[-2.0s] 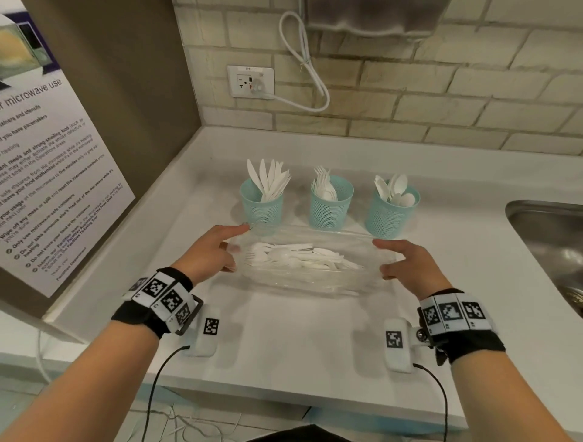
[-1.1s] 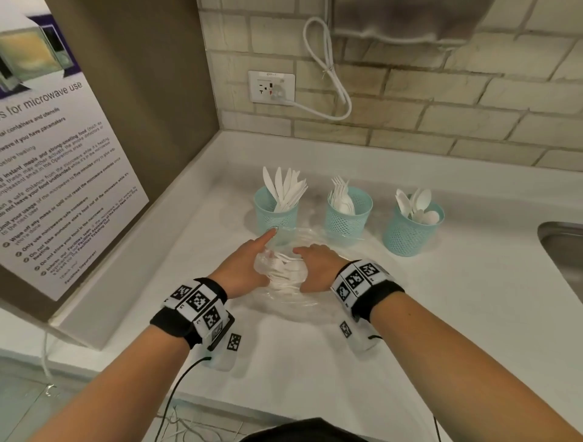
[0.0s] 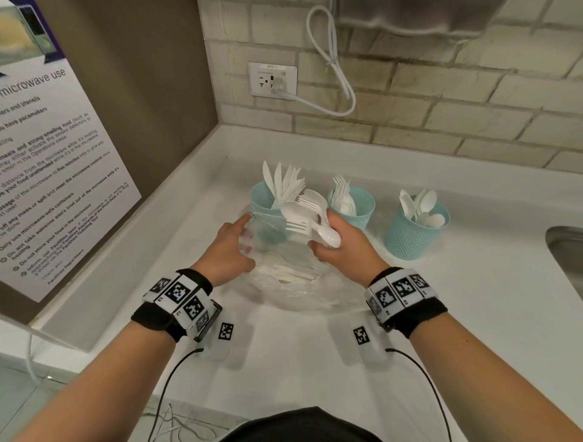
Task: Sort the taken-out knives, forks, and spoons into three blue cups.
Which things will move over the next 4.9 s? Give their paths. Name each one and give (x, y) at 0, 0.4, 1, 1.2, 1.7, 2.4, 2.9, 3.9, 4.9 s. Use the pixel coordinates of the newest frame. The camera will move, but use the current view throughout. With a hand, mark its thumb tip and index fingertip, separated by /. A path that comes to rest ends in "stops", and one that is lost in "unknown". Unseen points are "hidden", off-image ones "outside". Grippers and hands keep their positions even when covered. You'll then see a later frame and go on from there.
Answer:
clear plastic bag: (291, 272) (296, 270) (269, 274) stops
bunch of white plastic cutlery: (312, 221) (330, 223) (338, 186) (323, 191) (280, 191) (260, 195) (246, 224) (252, 186) (241, 177)
left hand: (252, 263)/(252, 214) (249, 265)/(246, 220) (335, 232)/(327, 193) (319, 233)/(315, 190) (302, 233)/(292, 210) (276, 220)/(270, 211) (270, 241)/(263, 218) (279, 210)/(265, 190) (259, 188)/(250, 180)
right hand: (307, 245)/(312, 228) (322, 245)/(329, 239) (308, 197)/(300, 186) (288, 207)/(288, 182) (287, 146)/(277, 145) (276, 167)/(270, 165) (234, 189)/(234, 191) (249, 181)/(258, 175) (273, 155)/(282, 153)

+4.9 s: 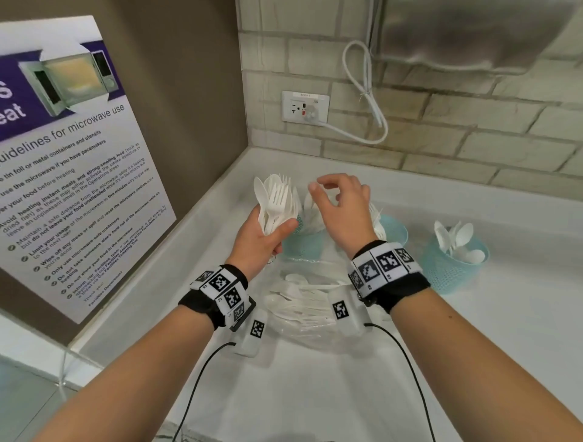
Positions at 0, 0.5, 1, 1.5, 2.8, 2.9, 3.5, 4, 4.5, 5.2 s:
bunch of white plastic cutlery: (276, 205) (288, 204) (321, 200) (353, 211) (331, 220) (328, 220) (280, 200) (287, 194) (321, 198) (349, 205)
white plastic fork: hidden (313, 210) (406, 186) (386, 219) hidden hidden hidden hidden hidden hidden
white plastic fork: hidden hidden hidden hidden (369, 193) (363, 194) (353, 160) (324, 196) (432, 176) (414, 209)
white plastic fork: hidden hidden hidden hidden hidden hidden hidden (301, 190) (410, 176) hidden
left hand: (294, 217)/(284, 208) (306, 213)/(307, 215) (337, 214)/(332, 226) (370, 225)/(364, 225) (344, 235)/(338, 243) (341, 235)/(336, 245) (294, 210)/(290, 214) (298, 210)/(294, 194) (334, 211)/(326, 207) (348, 210)/(351, 224)
right hand: (310, 186)/(317, 183) (311, 211)/(319, 208) (421, 167)/(432, 163) (394, 193)/(384, 187) (345, 198)/(337, 192) (337, 201)/(329, 200) (347, 153)/(336, 148) (292, 188)/(303, 191) (419, 160)/(417, 170) (436, 171)/(417, 170)

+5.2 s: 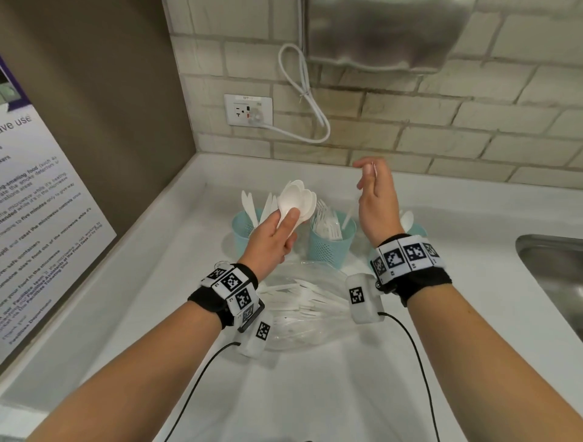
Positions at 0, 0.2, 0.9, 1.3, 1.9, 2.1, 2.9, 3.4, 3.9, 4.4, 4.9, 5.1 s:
clear plastic bag: (302, 307) (302, 307) (302, 307) (302, 307) (302, 307) (302, 307) (302, 307) (302, 307) (283, 302) (277, 308) (272, 304) (274, 299)
bunch of white plastic cutlery: (295, 204) (300, 205) (313, 219) (313, 209) (313, 196) (357, 200) (419, 223) hidden hidden hidden hidden hidden
bunch of white plastic cutlery: hidden hidden hidden hidden hidden hidden hidden hidden hidden (265, 294) (266, 287) (284, 269)
white plastic fork: hidden hidden (307, 211) (354, 161) (339, 218) hidden hidden hidden hidden hidden hidden hidden
left hand: (294, 209)/(299, 222) (301, 213)/(305, 215) (314, 224)/(314, 220) (311, 215)/(312, 217) (312, 220)/(322, 208) (352, 222)/(360, 220) (403, 241)/(389, 232) (349, 262)/(350, 264) (231, 306)/(231, 272) (240, 309)/(248, 256) (230, 294)/(238, 244) (223, 293)/(228, 242)
right hand: (370, 165)/(353, 166) (341, 198)/(341, 192) (322, 199)/(315, 197) (395, 127)/(388, 120) (346, 203)/(339, 207) (338, 206)/(346, 208) (408, 221)/(415, 228) (364, 226)/(363, 226) (327, 312)/(327, 297) (273, 319)/(278, 275) (277, 308)/(283, 289) (293, 293)/(290, 273)

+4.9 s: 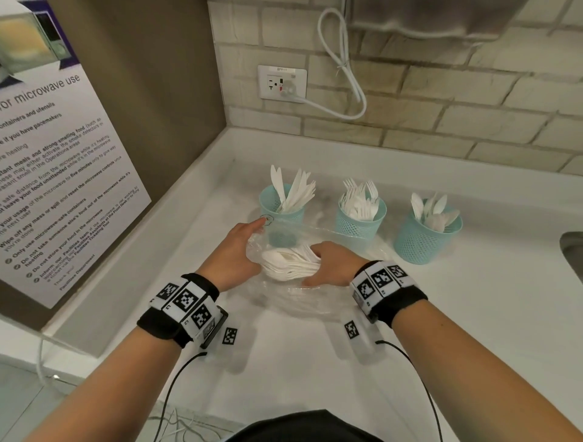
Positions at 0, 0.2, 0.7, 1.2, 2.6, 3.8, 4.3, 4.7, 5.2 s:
bunch of white plastic cutlery: (290, 262) (309, 246) (318, 192) (312, 203) (284, 217) (286, 212) (276, 202) (250, 195) (256, 195)
few white plastic knives: hidden hidden hidden hidden hidden hidden (309, 184) (312, 147) (295, 191)
left hand: (256, 265)/(265, 218) (248, 264)/(256, 215) (318, 265)/(309, 231) (319, 240)/(322, 221) (306, 237)/(308, 219) (307, 237)/(309, 216) (300, 218)/(304, 209) (272, 211)/(276, 198) (275, 212)/(278, 204)
right hand: (300, 283)/(307, 265) (317, 269)/(315, 250) (307, 218)/(306, 212) (281, 227)/(288, 209) (280, 225)/(285, 191) (300, 195)/(294, 194) (324, 157)/(322, 160) (316, 127)/(312, 132) (294, 151)/(292, 144)

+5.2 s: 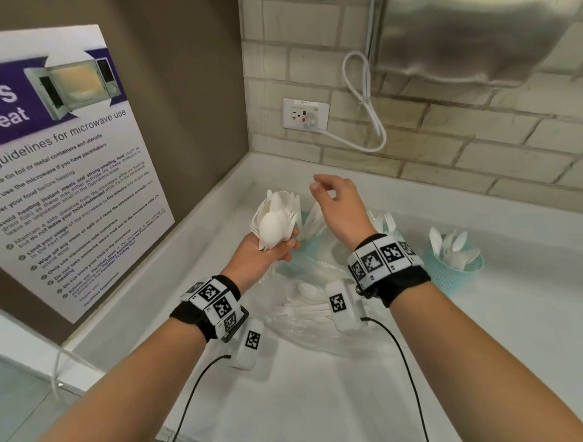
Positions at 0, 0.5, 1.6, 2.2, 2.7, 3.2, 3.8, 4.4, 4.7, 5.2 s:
bunch of white plastic cutlery: (275, 223) (288, 236) (291, 217) (335, 211) (345, 211) (346, 211) (354, 205) (353, 210) stops
few white plastic forks: hidden hidden (310, 208) (420, 198) (377, 228) hidden hidden hidden hidden hidden
white plastic fork: hidden hidden hidden hidden hidden (366, 217) (379, 206) (511, 152) (409, 232) (408, 218)
white plastic fork: hidden hidden hidden hidden hidden hidden hidden (446, 169) (386, 231) hidden
left hand: (292, 240)/(296, 233) (301, 247)/(300, 234) (315, 227)/(315, 219) (347, 228)/(347, 225) (359, 233)/(349, 216) (365, 231)/(351, 215) (354, 232)/(344, 212) (360, 225)/(349, 215) (359, 226)/(348, 215) (349, 233)/(345, 214)
right hand: (314, 183)/(313, 176) (291, 206)/(287, 210) (309, 201)/(311, 212) (440, 180)/(441, 184) (391, 214)/(394, 211) (384, 200)/(391, 199) (350, 201)/(363, 208) (467, 154)/(472, 160) (391, 230)/(396, 228) (419, 207)/(410, 193)

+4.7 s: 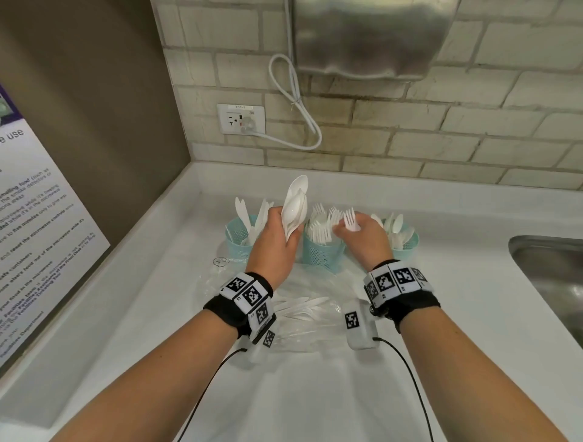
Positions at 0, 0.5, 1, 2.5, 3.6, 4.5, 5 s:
clear plastic bag: (302, 314) (302, 314) (302, 314) (302, 314) (302, 314) (302, 314) (275, 313)
bunch of white plastic cutlery: (294, 209) (297, 211) (292, 214) (295, 216) (414, 219) hidden hidden
white plastic fork: (351, 221) (347, 209) hidden hidden hidden hidden hidden
left hand: (302, 223)/(291, 214) (294, 230)/(288, 212) (281, 237)/(284, 209) (309, 222)/(306, 229) (394, 244)/(379, 233) (314, 277)/(316, 273) (236, 330)/(228, 280)
right hand: (333, 222)/(339, 220) (355, 197)/(345, 185) (301, 198)/(298, 193) (302, 184)/(287, 177) (399, 218)/(410, 224) (328, 269)/(316, 271) (319, 327)/(314, 292)

